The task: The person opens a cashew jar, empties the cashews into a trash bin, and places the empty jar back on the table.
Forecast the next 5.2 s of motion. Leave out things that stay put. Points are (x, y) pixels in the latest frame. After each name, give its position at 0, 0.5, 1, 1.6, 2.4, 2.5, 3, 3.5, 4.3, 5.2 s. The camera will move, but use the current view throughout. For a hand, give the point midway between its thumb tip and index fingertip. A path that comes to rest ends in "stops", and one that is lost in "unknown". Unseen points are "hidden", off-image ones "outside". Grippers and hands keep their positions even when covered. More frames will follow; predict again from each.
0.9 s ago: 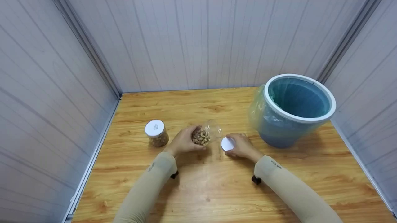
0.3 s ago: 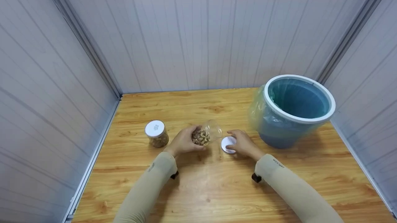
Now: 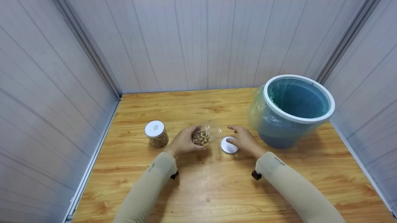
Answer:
right hand: (225, 132) (225, 126) (226, 121) (228, 116) (234, 110) (235, 109) (242, 104) (250, 100) (262, 95) (282, 91)

